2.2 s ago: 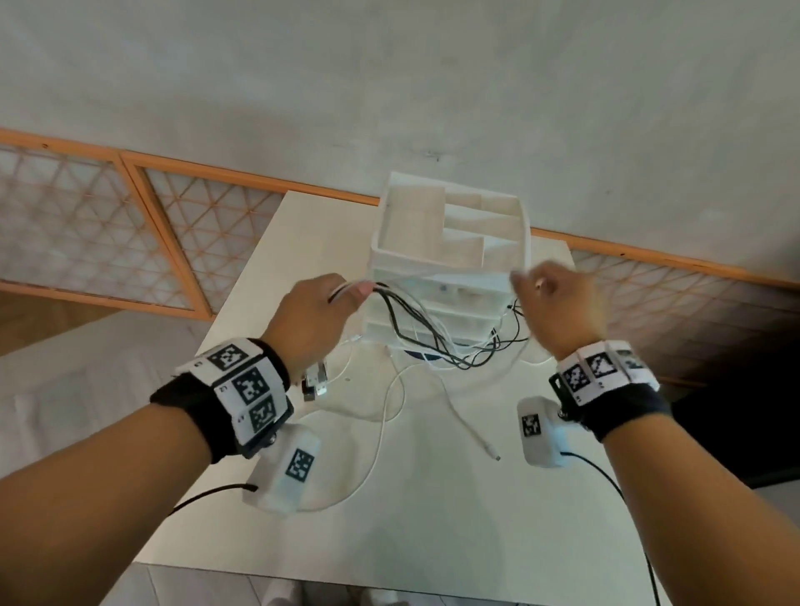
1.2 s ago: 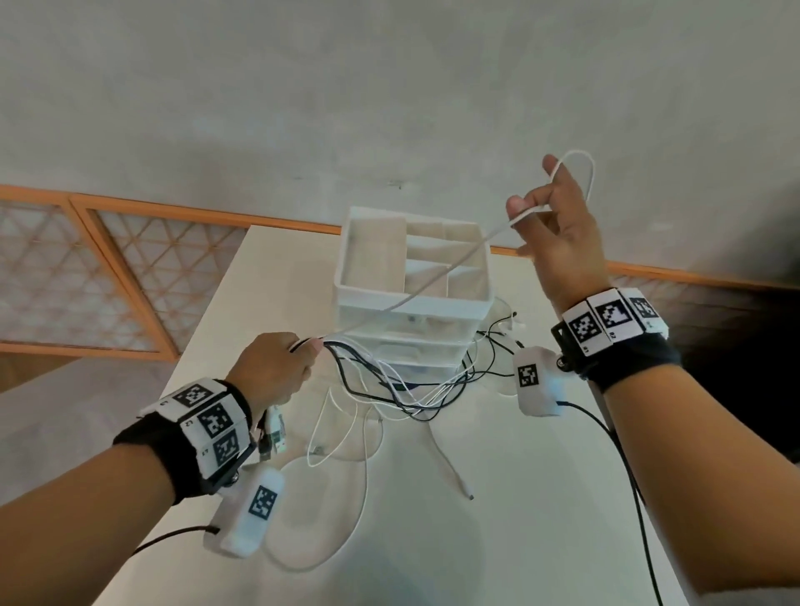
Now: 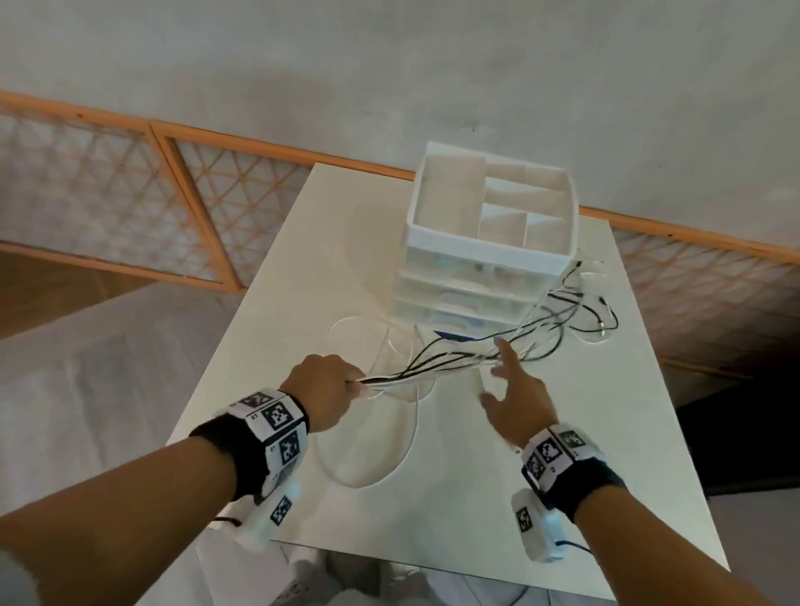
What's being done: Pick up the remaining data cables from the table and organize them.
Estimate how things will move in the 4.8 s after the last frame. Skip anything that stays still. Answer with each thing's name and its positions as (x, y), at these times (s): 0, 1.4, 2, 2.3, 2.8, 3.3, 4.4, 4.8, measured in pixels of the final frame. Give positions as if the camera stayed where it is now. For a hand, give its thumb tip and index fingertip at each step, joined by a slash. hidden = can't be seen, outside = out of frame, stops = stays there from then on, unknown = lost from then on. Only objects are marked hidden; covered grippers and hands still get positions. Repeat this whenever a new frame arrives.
bundle of black and white data cables: (452, 359) (473, 354) (476, 340) (451, 312) (462, 332) (487, 338) (448, 374) (451, 358)
short white data cable: (369, 350) (369, 350) (369, 350) (369, 350) (369, 350) (369, 350) (369, 350) (332, 340)
left hand: (363, 381)/(353, 399) (394, 330)/(388, 349) (429, 316)/(424, 333) (444, 311)/(444, 330) (469, 293)/(445, 342) (396, 361)/(378, 381) (298, 360)/(299, 359) (328, 372)/(314, 371)
right hand: (480, 393)/(489, 339) (696, 166)/(675, 174) (534, 337)/(541, 278) (460, 333)/(469, 333) (450, 352)/(447, 304) (539, 342)/(542, 312) (427, 382)/(428, 396) (430, 360)/(428, 373)

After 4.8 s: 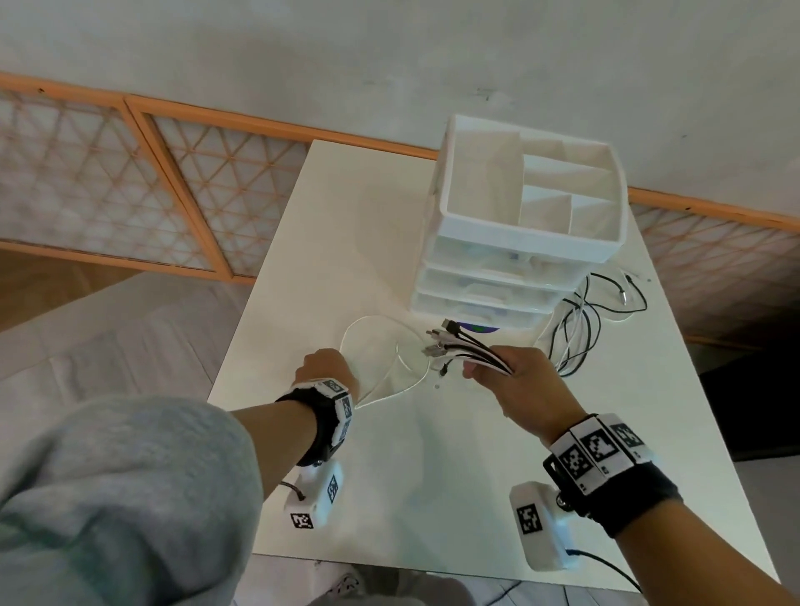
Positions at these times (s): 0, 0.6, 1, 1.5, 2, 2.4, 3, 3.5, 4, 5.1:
bundle of black and white data cables: (492, 360) (537, 280) (544, 302) (562, 322) (524, 286) (533, 295) (537, 339) (534, 342) (530, 367) (552, 358)
short white data cable: (384, 361) (456, 402) (517, 412) (525, 424) (609, 393) (568, 386) hidden hidden hidden hidden
left hand: (348, 373)/(332, 372) (411, 282)/(433, 301) (445, 320)/(430, 309) (595, 273)/(532, 326) (506, 165)/(471, 234) (451, 171)/(428, 234) (453, 233)/(441, 280) (531, 308)/(513, 347) (465, 345)/(450, 368) (506, 286)/(514, 330)
right hand: (469, 362)/(468, 377) (514, 284)/(503, 294) (517, 304)/(504, 313) (532, 320)/(536, 306) (562, 387)/(568, 400) (612, 356)/(606, 368) (647, 304)/(640, 253) (492, 371)/(499, 333) (535, 399)/(531, 361) (523, 356)/(503, 318)

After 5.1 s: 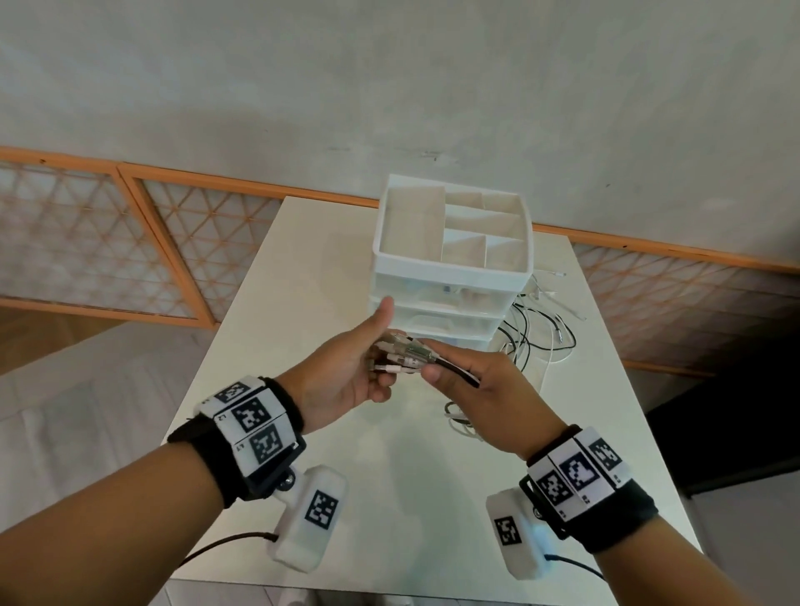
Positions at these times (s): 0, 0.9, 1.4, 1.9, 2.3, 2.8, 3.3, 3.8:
bundle of black and white data cables: (450, 366) (427, 373) (432, 381) (444, 377) (429, 355) (454, 376) (468, 356) (446, 334)
left hand: (401, 306)/(426, 346) (432, 331)/(401, 342) (441, 321)/(425, 360) (414, 339)/(401, 379) (407, 341)/(408, 370) (387, 321)/(372, 349) (403, 285)/(386, 320) (378, 269)/(378, 287)
right hand: (427, 365)/(409, 335) (395, 375)/(390, 362) (406, 388)/(400, 392) (445, 364)/(463, 359) (441, 349)/(443, 348) (514, 311)/(514, 323) (579, 289)/(562, 289) (493, 392)/(479, 356)

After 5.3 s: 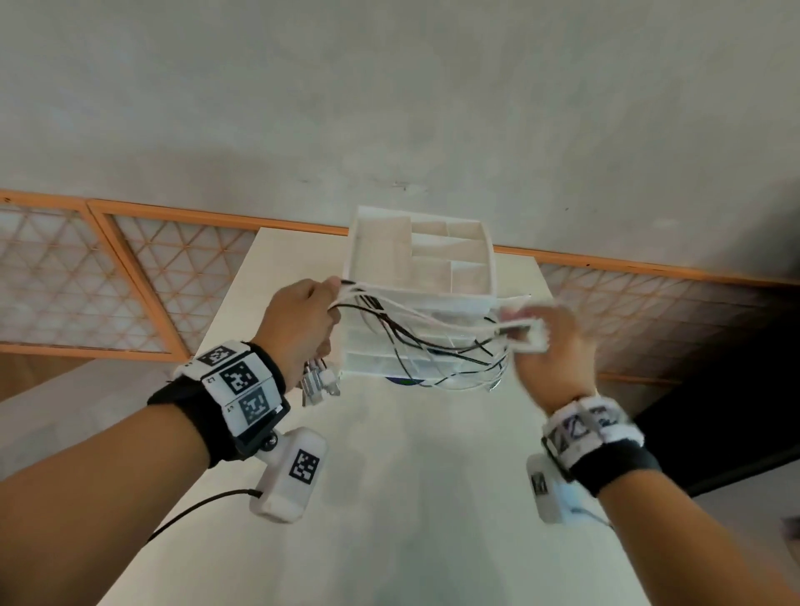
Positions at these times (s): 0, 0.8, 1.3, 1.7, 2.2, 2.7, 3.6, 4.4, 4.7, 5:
bundle of black and white data cables: (425, 337) (381, 365) (394, 382) (393, 381) (393, 375) (394, 350) (409, 328) (405, 337) (406, 306) (436, 337)
left hand: (336, 281)/(337, 305) (368, 302)/(366, 350) (391, 303)/(399, 357) (394, 304)/(388, 378) (369, 303)/(365, 343) (373, 320)/(364, 351) (412, 291)/(396, 348) (366, 289)/(366, 321) (341, 210)/(328, 242) (331, 286)/(318, 324)
right hand: (503, 312)/(511, 316) (367, 352)/(367, 357) (375, 373)/(387, 370) (385, 364)/(390, 365) (420, 360)/(441, 285) (379, 365)/(383, 324) (420, 333)/(392, 332) (453, 303)/(470, 308) (476, 395)/(479, 406) (573, 246)/(545, 242)

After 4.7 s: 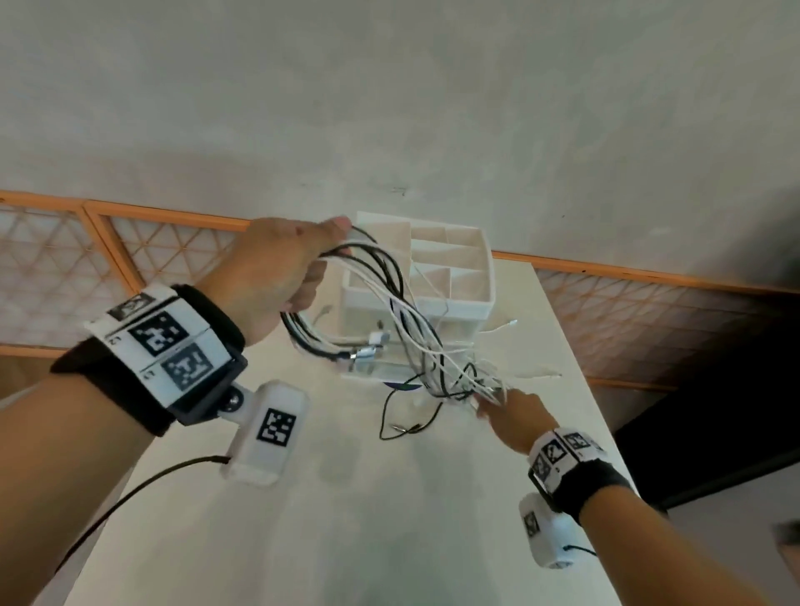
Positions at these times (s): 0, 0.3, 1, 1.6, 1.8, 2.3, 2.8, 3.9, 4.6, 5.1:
bundle of black and white data cables: (406, 312) (436, 343) (423, 335) (414, 352) (402, 359) (405, 312) (419, 323) (437, 354) (415, 360) (400, 385)
left hand: (343, 217)/(330, 249) (331, 292)/(319, 330) (347, 263)/(327, 297) (384, 282)/(375, 317) (395, 303)/(371, 337) (336, 226)/(341, 252) (330, 232)/(336, 257) (351, 331)/(328, 351) (381, 274)/(380, 308) (387, 355)/(333, 367)
right hand: (474, 401)/(477, 412) (572, 254)/(544, 250) (609, 267)/(579, 285) (454, 327)/(451, 305) (405, 331)/(403, 325) (496, 392)/(489, 397) (518, 375)/(523, 403) (555, 271)/(570, 251) (462, 339)/(459, 292) (445, 328)/(448, 328)

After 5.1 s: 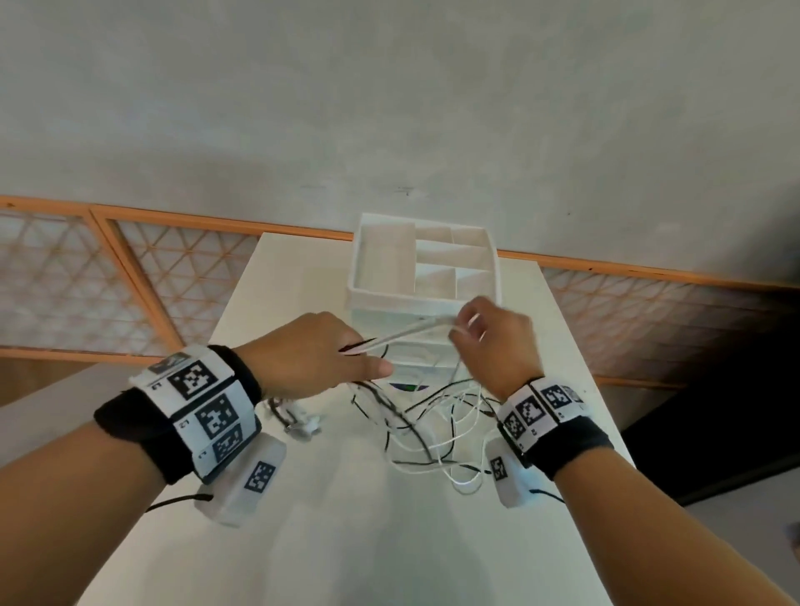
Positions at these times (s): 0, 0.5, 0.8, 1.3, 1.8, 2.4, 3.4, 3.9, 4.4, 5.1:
bundle of black and white data cables: (406, 387) (422, 391) (407, 366) (408, 321) (418, 357) (428, 354) (447, 315) (446, 345) (481, 294) (482, 319)
left hand: (394, 358)/(339, 371) (370, 361)/(319, 365) (401, 326)/(378, 342) (367, 241)/(361, 265) (422, 293)/(404, 320) (416, 346)/(363, 356) (352, 291)/(340, 344) (365, 348)/(360, 409) (442, 280)/(422, 324) (503, 414)/(504, 382)
right hand: (451, 330)/(455, 330) (535, 353)/(529, 324) (427, 346)/(437, 315) (482, 391)/(492, 421) (445, 339)/(451, 328) (546, 303)/(538, 314) (552, 296)/(553, 312) (544, 285)/(538, 293) (518, 300)/(525, 317) (541, 275)/(532, 298)

